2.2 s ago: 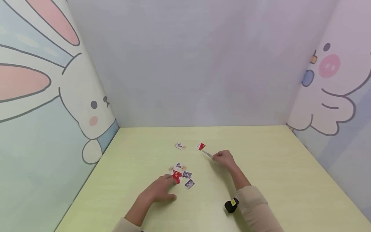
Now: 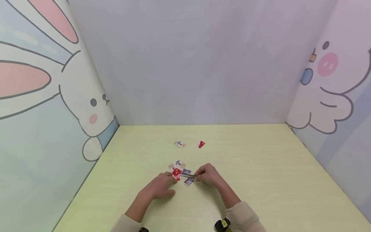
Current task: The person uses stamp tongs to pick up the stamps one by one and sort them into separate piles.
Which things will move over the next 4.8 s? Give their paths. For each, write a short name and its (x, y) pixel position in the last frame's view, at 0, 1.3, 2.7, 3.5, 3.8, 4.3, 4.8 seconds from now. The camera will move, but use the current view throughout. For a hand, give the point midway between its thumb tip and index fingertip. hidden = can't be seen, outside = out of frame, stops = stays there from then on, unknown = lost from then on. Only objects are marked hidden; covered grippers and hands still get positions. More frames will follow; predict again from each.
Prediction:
metal stamp tongs: (189, 176) (188, 178) (199, 169) (206, 166) (208, 164) (210, 163) (212, 158)
red and white stamp: (176, 177) (176, 177) (187, 165) (195, 161) (197, 159) (199, 158) (203, 153)
left hand: (175, 191) (175, 192) (185, 193) (191, 197) stops
right hand: (195, 181) (193, 183) (204, 174) (212, 170) (214, 169) (216, 168) (218, 164)

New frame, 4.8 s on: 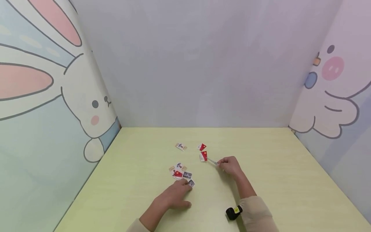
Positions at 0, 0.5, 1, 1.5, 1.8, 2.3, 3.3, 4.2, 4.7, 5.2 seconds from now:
metal stamp tongs: (213, 162) (215, 159) (214, 157) (214, 155) (212, 153) (212, 152) (214, 158) (209, 173) (209, 177) (205, 180)
red and white stamp: (203, 156) (205, 153) (204, 152) (204, 150) stops
right hand: (220, 167) (221, 164) (220, 163) (220, 160) (218, 157) (217, 156) (222, 163) (217, 175) (217, 179) (213, 183)

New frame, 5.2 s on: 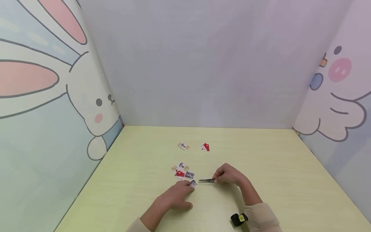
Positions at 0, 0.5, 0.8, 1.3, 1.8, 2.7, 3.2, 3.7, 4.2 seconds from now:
metal stamp tongs: (207, 180) (204, 182) (204, 183) (206, 181) (209, 180) (222, 172) (227, 168) (231, 166) (238, 162)
dark blue stamp: (194, 183) (194, 183) (193, 184) (195, 182) (197, 180) (209, 168) (216, 162) (220, 161) (227, 155)
left hand: (193, 202) (194, 202) (194, 203) (192, 201) (192, 199) (192, 192) stops
right hand: (215, 184) (212, 185) (211, 186) (214, 184) (217, 184) (229, 178) (234, 174) (239, 173) (246, 168)

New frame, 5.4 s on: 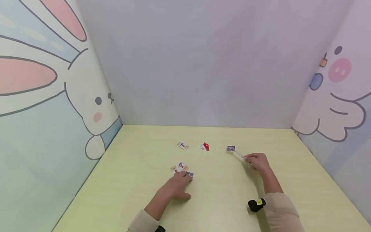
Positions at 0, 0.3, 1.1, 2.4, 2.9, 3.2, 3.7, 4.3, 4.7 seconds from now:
metal stamp tongs: (240, 155) (239, 154) (239, 154) (235, 162) (227, 167) (223, 169) (214, 172) (206, 177) (204, 177)
right hand: (247, 161) (247, 159) (246, 158) (243, 169) (236, 173) (231, 175) (222, 178) (214, 181) (211, 181)

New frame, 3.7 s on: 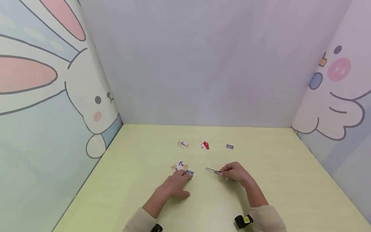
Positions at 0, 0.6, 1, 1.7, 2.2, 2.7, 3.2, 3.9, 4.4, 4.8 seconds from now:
metal stamp tongs: (214, 171) (206, 175) (204, 175) (201, 175) (200, 175) (202, 175) (208, 175) (216, 173) (221, 171) (228, 170)
dark blue stamp: (190, 173) (190, 173) (190, 173) (190, 173) (190, 173) (191, 171) (197, 171) (204, 168) (210, 166) (216, 164)
left hand: (191, 189) (190, 189) (190, 188) (191, 188) (191, 188) (191, 188) (190, 188) (183, 182) (183, 179) (185, 178)
right hand: (222, 177) (214, 180) (212, 180) (207, 180) (208, 179) (210, 179) (216, 180) (224, 178) (230, 177) (236, 176)

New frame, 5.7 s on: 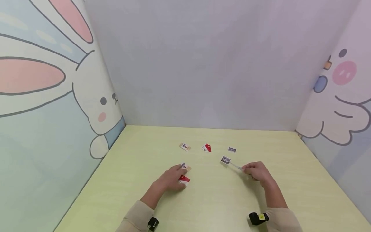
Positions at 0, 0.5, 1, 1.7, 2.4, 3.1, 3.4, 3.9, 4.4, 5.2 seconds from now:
metal stamp tongs: (237, 167) (241, 165) (243, 161) (243, 157) (244, 160) (239, 160) (238, 161) (231, 165) (227, 164) (217, 166)
dark blue stamp: (225, 160) (230, 158) (233, 154) (233, 150) stops
right hand: (245, 172) (248, 170) (251, 166) (251, 162) (252, 165) (247, 167) (244, 167) (239, 170) (234, 168) (223, 169)

